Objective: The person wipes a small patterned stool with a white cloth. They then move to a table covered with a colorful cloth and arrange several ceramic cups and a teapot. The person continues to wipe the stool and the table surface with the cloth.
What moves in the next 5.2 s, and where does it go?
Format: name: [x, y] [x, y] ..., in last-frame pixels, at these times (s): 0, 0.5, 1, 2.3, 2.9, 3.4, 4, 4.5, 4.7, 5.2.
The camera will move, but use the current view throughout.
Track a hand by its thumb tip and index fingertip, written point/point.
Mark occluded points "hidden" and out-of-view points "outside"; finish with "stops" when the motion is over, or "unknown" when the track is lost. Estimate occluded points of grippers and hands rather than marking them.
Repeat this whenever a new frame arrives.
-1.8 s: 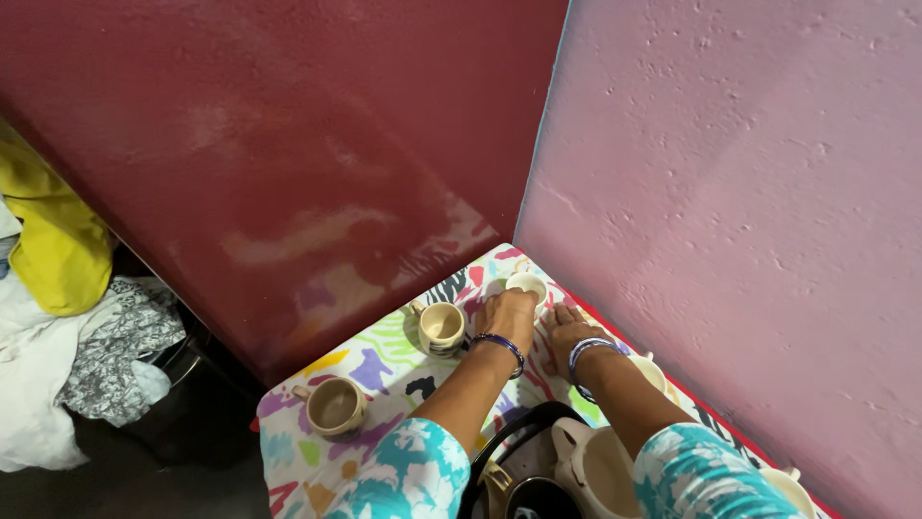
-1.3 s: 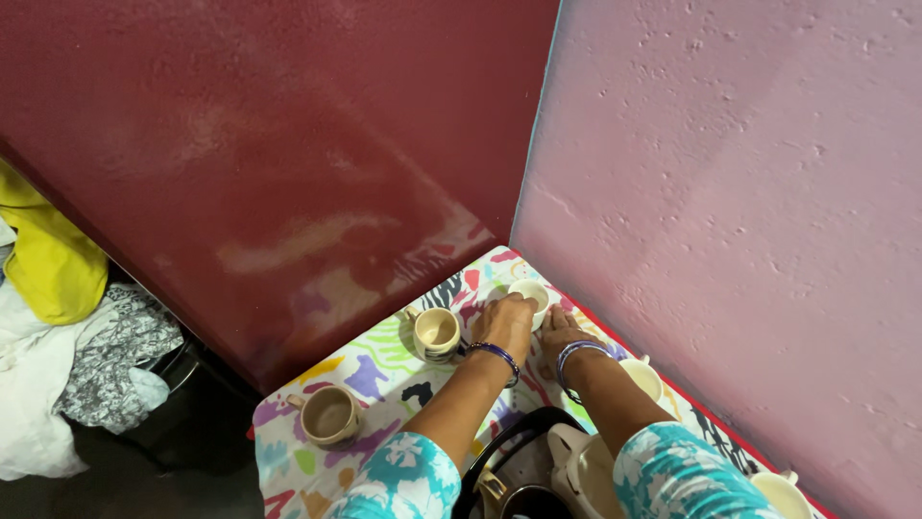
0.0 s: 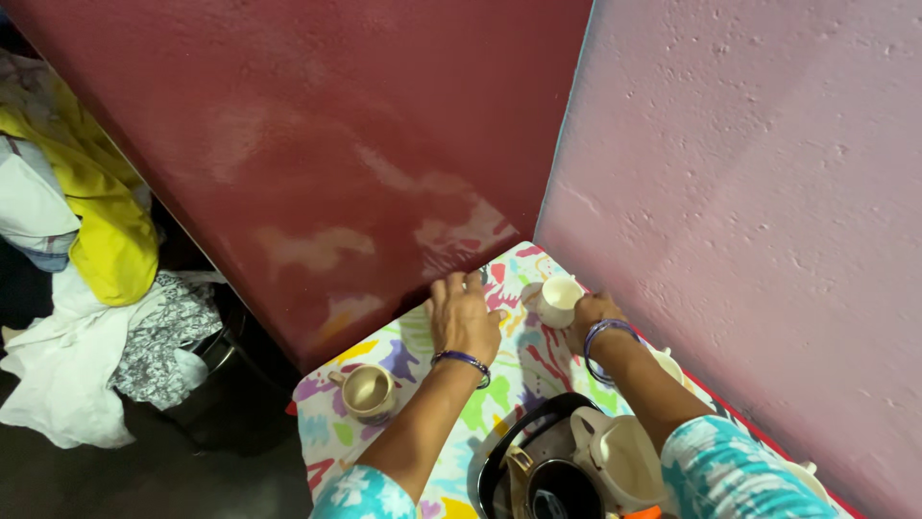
small white ceramic cup: [559, 301] [554, 294] [542, 284] [543, 289] [543, 289] [543, 289] [548, 282] [541, 275] stops
left hand: [501, 313]/[477, 274] [487, 331]/[439, 292] [486, 332]/[442, 294] [486, 335]/[432, 280] [546, 357]/[545, 337] [499, 342]/[488, 313] [484, 324]/[436, 289] stops
right hand: [570, 335]/[585, 309] [538, 313]/[567, 280] [553, 302]/[543, 259] [572, 329]/[574, 287] [632, 349]/[646, 320] [577, 341]/[591, 313] [551, 305]/[556, 288] [543, 291]/[546, 281] [544, 291]/[547, 281] [550, 294]/[550, 270]

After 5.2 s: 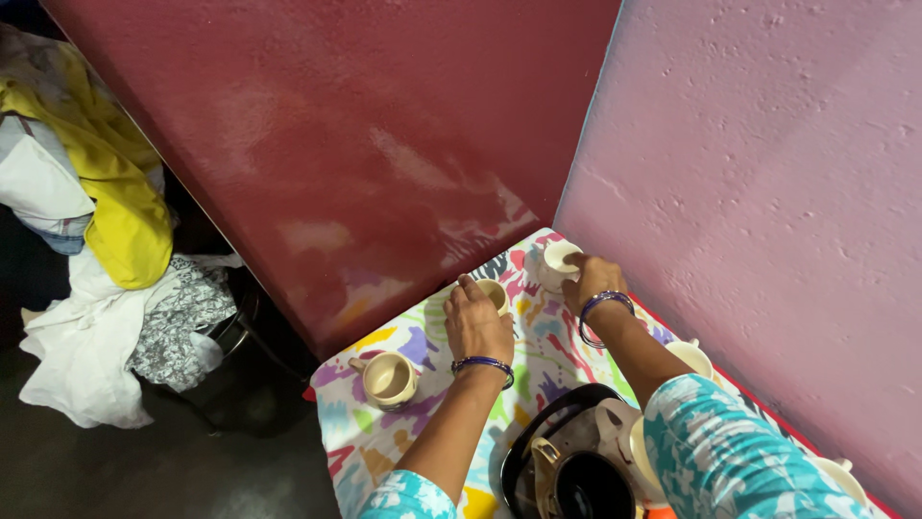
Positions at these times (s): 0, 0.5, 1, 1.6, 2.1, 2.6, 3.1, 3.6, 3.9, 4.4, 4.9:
small beige ceramic cup: [409, 508] [409, 508] [409, 508] [409, 508] [409, 508] [409, 508] [409, 508] [405, 518] [405, 518] outside outside
left hand: [507, 317]/[458, 275] [475, 336]/[423, 287] [428, 396]/[369, 356] [405, 393]/[369, 359] [403, 395]/[356, 349] [395, 442]/[356, 403] outside outside/[376, 505] outside outside outside
right hand: [569, 283]/[569, 259] [537, 303]/[539, 272] [481, 365]/[482, 335] [464, 400]/[462, 370] [463, 412]/[460, 379] [450, 470]/[448, 429] outside outside outside stops

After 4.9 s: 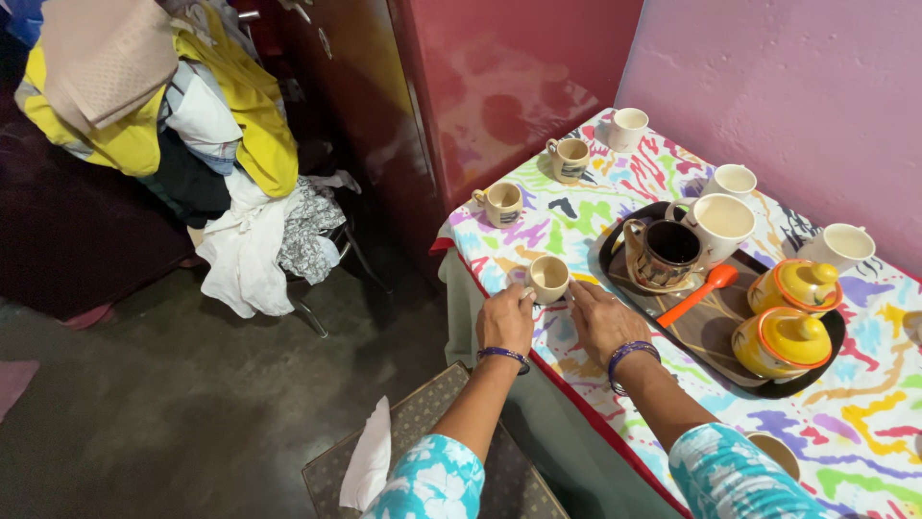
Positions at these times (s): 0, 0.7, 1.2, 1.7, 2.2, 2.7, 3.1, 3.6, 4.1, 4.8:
small beige ceramic cup: [772, 457] [772, 457] [772, 457] [772, 457] [772, 457] [772, 457] [772, 457] [772, 457] [772, 457] [767, 499]
left hand: [533, 293]/[524, 297] [535, 298]/[526, 303] [539, 303]/[528, 300] [547, 304]/[530, 279] [610, 356]/[598, 337] [635, 387]/[611, 328] [646, 393]/[619, 343] [630, 400]/[601, 340] [695, 430]/[660, 354] outside/[770, 454]
right hand: [573, 309]/[570, 282] [571, 305]/[574, 282] [575, 307]/[575, 283] [579, 307]/[575, 288] [644, 327]/[634, 310] [660, 375]/[651, 336] [662, 381]/[648, 347] [672, 386]/[653, 346] [739, 412]/[715, 375] [832, 508]/[812, 470]

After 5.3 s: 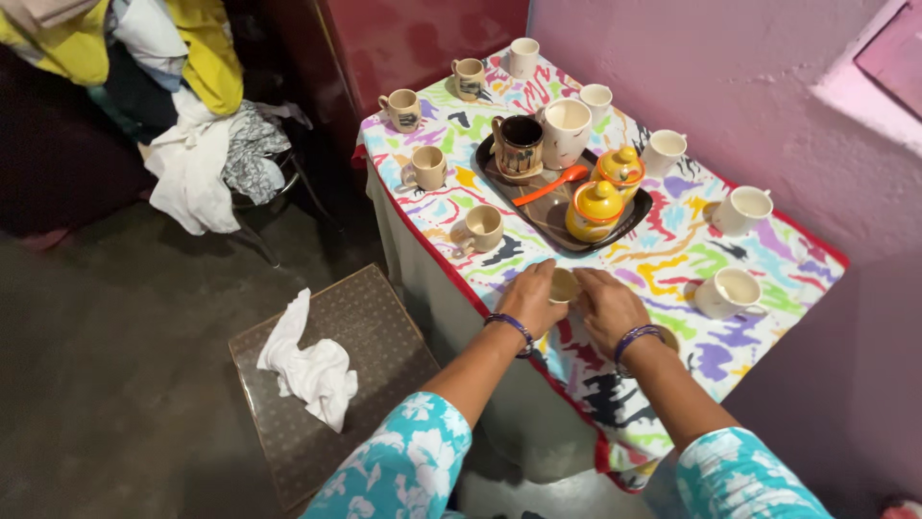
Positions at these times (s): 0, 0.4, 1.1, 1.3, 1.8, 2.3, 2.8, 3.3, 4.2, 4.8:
beige ceramic cup with brown interior: [663, 342] hidden hidden hidden hidden [649, 351] [646, 352] [639, 358] [679, 390] [679, 390]
left hand: [563, 306]/[553, 259] [567, 317]/[544, 257] [558, 341]/[536, 306] [560, 354]/[541, 320] [617, 363]/[609, 335] [622, 379]/[625, 359] [625, 371]/[629, 359] [623, 382]/[627, 362] [609, 510]/[608, 490] outside
right hand: [580, 300]/[578, 271] [580, 296]/[575, 267] [597, 315]/[591, 285] [607, 326]/[600, 294] [649, 342]/[633, 316] [644, 359]/[633, 322] [633, 357]/[638, 328] [630, 351]/[632, 329] [646, 457]/[646, 411] outside/[630, 490]

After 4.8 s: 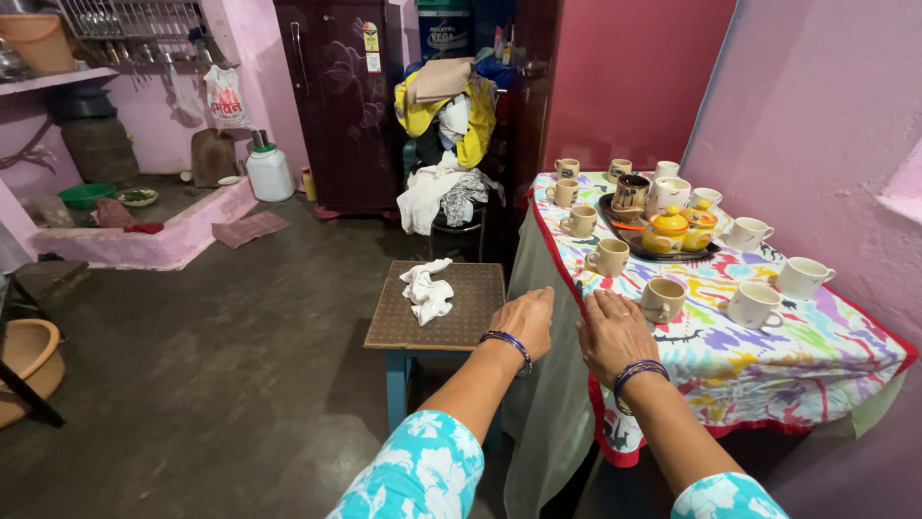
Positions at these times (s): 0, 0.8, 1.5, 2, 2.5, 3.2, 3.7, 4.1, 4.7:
left hand: [543, 323]/[545, 309] [543, 327]/[548, 311] [579, 354]/[587, 332] [607, 348]/[618, 330] [607, 345]/[615, 341] [614, 337]/[617, 341] [613, 337]/[617, 342] [613, 334]/[617, 337] [603, 313]/[610, 309]
right hand: [580, 326]/[591, 293] [581, 329]/[590, 297] [610, 354]/[614, 343] [609, 350]/[613, 349] [609, 348]/[618, 351] [612, 347]/[621, 348] [612, 346]/[623, 346] [623, 343]/[629, 337] [614, 325]/[614, 321]

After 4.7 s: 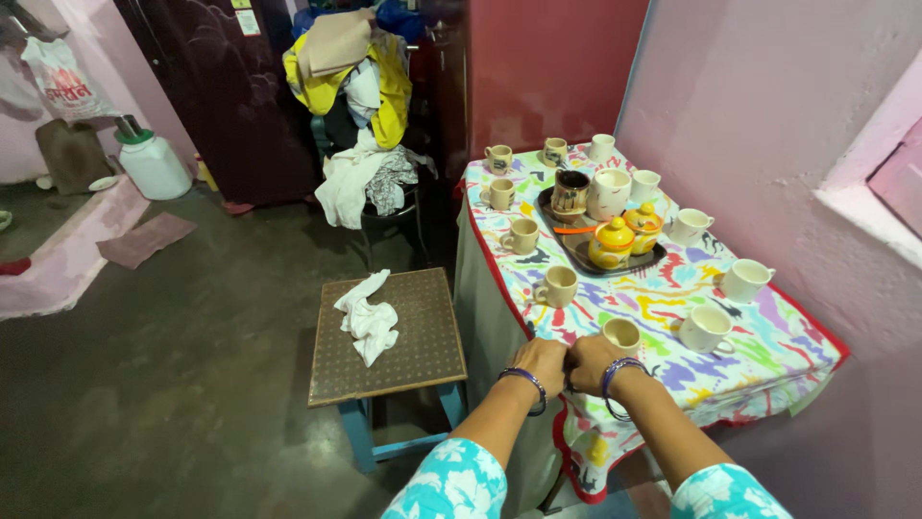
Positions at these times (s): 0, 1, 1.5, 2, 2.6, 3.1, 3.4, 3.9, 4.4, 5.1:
yellow lidded ceramic jar: [611, 245] [611, 245] [611, 245] [611, 245] [611, 245] [611, 245] [614, 244] [632, 250] [627, 243] [610, 261]
left hand: [560, 372]/[566, 363] [539, 294]/[551, 273] [516, 276]/[527, 260] [519, 276]/[522, 268] [520, 280]/[521, 272] [532, 274]/[535, 270] [586, 233]/[585, 232] [625, 233]/[627, 221] [620, 227]/[624, 213] [496, 200]/[502, 193]
right hand: [572, 378]/[571, 368] [576, 285]/[566, 279] [555, 268]/[559, 260] [549, 280]/[556, 274] [552, 274]/[562, 272] [582, 236]/[591, 240] [612, 236]/[634, 223] [623, 245]/[630, 228] [622, 235]/[632, 208] [508, 200]/[502, 181]

